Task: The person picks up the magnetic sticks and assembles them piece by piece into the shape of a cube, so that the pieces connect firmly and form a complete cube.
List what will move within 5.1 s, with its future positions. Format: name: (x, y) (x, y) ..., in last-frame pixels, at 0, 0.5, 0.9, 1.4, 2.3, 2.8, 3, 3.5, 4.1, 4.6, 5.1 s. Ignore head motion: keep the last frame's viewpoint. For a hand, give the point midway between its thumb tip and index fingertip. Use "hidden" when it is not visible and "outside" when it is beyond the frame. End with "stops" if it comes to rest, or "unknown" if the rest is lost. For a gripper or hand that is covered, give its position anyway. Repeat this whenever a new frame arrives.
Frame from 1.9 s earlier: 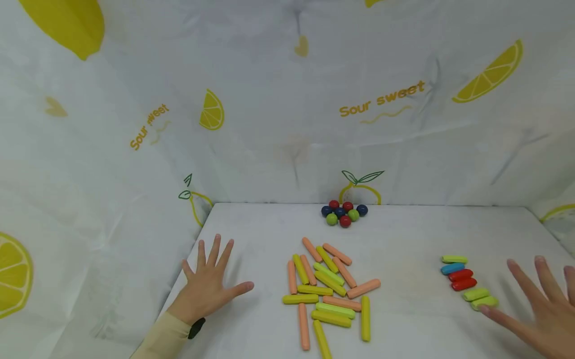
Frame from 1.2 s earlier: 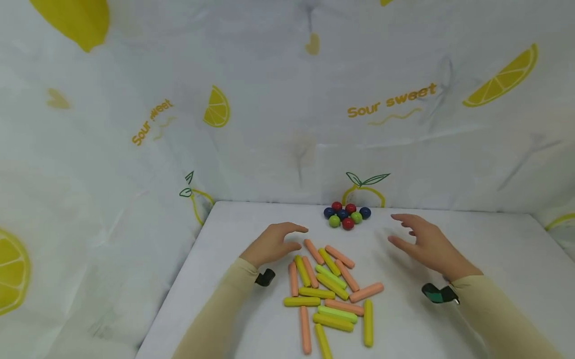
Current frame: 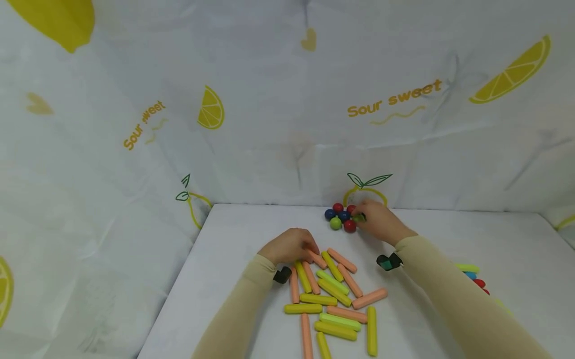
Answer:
green magnetic ball: (358, 217) (362, 230) (358, 249) (355, 253) (386, 249) (393, 247) (393, 248) (395, 247) (405, 265) (413, 280) (413, 279)
green magnetic ball: (336, 223) (336, 223) (336, 223) (336, 223) (338, 223) (341, 226) (340, 227) (347, 235) (381, 241) (388, 237) (393, 235)
pink magnetic stick: (316, 258) (320, 248) (326, 247) (334, 252) (362, 243) (368, 242) (369, 242) (371, 242) (396, 255) (399, 254) (401, 252)
left hand: (323, 259) (327, 250) (338, 250) (341, 254) (345, 223) (347, 229) (349, 229) (356, 237) (391, 242) (363, 254) (356, 261)
right hand: (362, 222) (367, 232) (364, 251) (361, 255) (377, 252) (385, 250) (385, 250) (387, 250) (410, 267) (410, 264) (411, 261)

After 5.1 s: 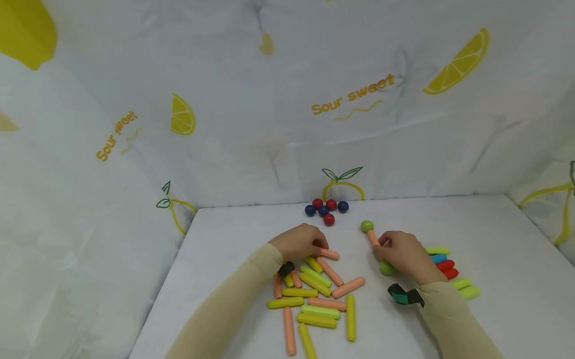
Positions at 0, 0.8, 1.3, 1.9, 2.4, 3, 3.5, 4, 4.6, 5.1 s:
pink magnetic stick: (375, 242) (380, 247) (382, 246) (382, 248) (386, 246) (383, 245) (384, 244) (386, 243) (384, 241) (364, 243)
pink magnetic stick: (327, 252) (349, 232) (351, 230) stops
pink magnetic stick: (349, 286) (349, 286) (349, 286) (359, 285) (371, 271) (373, 258) (353, 268) (372, 264) (364, 267) (364, 267)
yellow magnetic stick: (315, 284) (315, 284) (315, 284) (328, 285) (339, 286) (337, 282) (337, 295) stops
left hand: (333, 254) (355, 232) (357, 233) (370, 289) (382, 276) (385, 261) (368, 264) (385, 265) (349, 250) (288, 249)
right hand: (385, 250) (386, 256) (389, 252) (392, 256) (392, 256) (391, 254) (391, 253) (394, 250) (393, 251) (371, 226)

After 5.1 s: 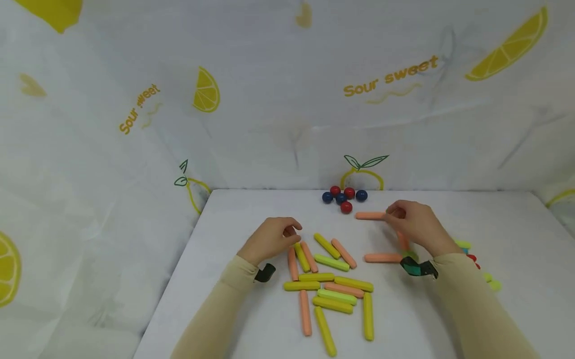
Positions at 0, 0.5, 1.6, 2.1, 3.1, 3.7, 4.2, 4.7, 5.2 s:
dark blue magnetic ball: (361, 195) (362, 195) (346, 227) (347, 241) (371, 235) (398, 225) (397, 226) (391, 228) (391, 227)
pink magnetic stick: (309, 256) (309, 256) (310, 263) (315, 243) (348, 235) (371, 221) (370, 224) (364, 225) (365, 225)
dark blue magnetic ball: (327, 197) (327, 197) (327, 197) (327, 197) (327, 197) (331, 196) (327, 196) (332, 219) (337, 222)
left hand: (307, 236) (303, 243) (316, 259) (320, 244) (350, 234) (344, 197) (338, 199) (343, 219) (348, 222)
right hand: (394, 218) (367, 191) (350, 228) (354, 244) (361, 239) (387, 228) (386, 229) (380, 229) (380, 231)

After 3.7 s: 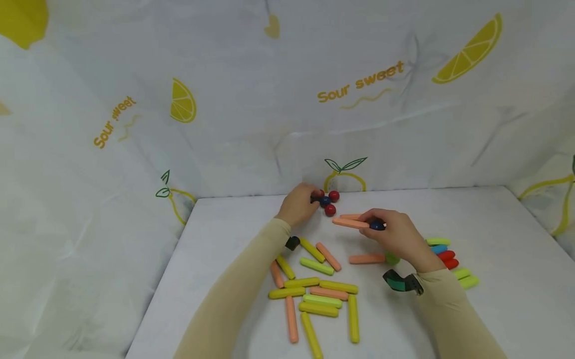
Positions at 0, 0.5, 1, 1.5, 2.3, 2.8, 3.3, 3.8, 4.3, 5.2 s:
dark blue magnetic ball: (377, 224) (376, 225) (370, 227) (370, 227) (351, 205) (336, 215) (334, 218) (334, 217) (334, 218) (329, 218)
pink magnetic stick: (350, 222) (350, 225) (344, 226) (344, 227) (349, 231) (339, 236) (336, 236) (336, 234) (337, 236) (330, 236)
dark blue magnetic ball: (314, 198) (310, 199) (315, 222) (319, 224) (346, 252) (342, 256) (339, 255) (338, 254) (340, 256) (332, 258)
left hand: (326, 200) (320, 201) (325, 221) (329, 224) (358, 249) (353, 256) (350, 255) (346, 247) (348, 254) (337, 235)
right hand: (366, 228) (365, 229) (360, 230) (360, 231) (353, 206) (341, 217) (349, 216) (350, 217) (369, 265) (381, 255)

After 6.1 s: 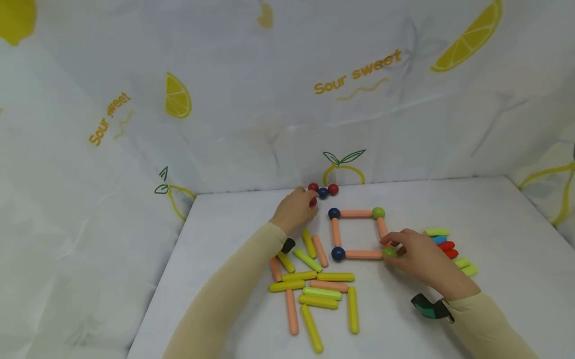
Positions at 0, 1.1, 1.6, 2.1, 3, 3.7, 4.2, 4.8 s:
red magnetic ball: (313, 201) (301, 194) stops
long light green magnetic stick: (307, 260) (307, 266) (311, 256) (321, 243) (329, 246) (348, 229) stops
short light green magnetic stick: (437, 232) hidden (432, 232) (385, 231) (354, 236) (362, 217) stops
left hand: (326, 206) (310, 267) (318, 260) (327, 248) (335, 251) (354, 234) (352, 237) (350, 240)
right hand: (392, 256) (427, 238) (439, 235) (386, 235) (355, 240) (369, 219) (366, 220) (364, 223)

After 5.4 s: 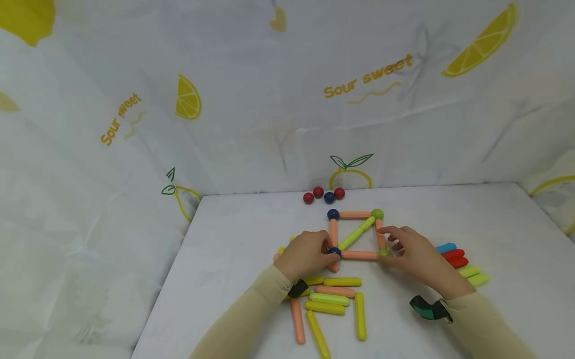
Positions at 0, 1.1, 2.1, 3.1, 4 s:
pink magnetic stick: (333, 267) (310, 257) (328, 206) (332, 201) (332, 202)
pink magnetic stick: (335, 291) (325, 289) (373, 210) (379, 202) (379, 201)
left hand: (340, 257) (320, 262) (338, 208) (341, 203) (341, 205)
right hand: (386, 249) (338, 297) (378, 214) (385, 205) (385, 202)

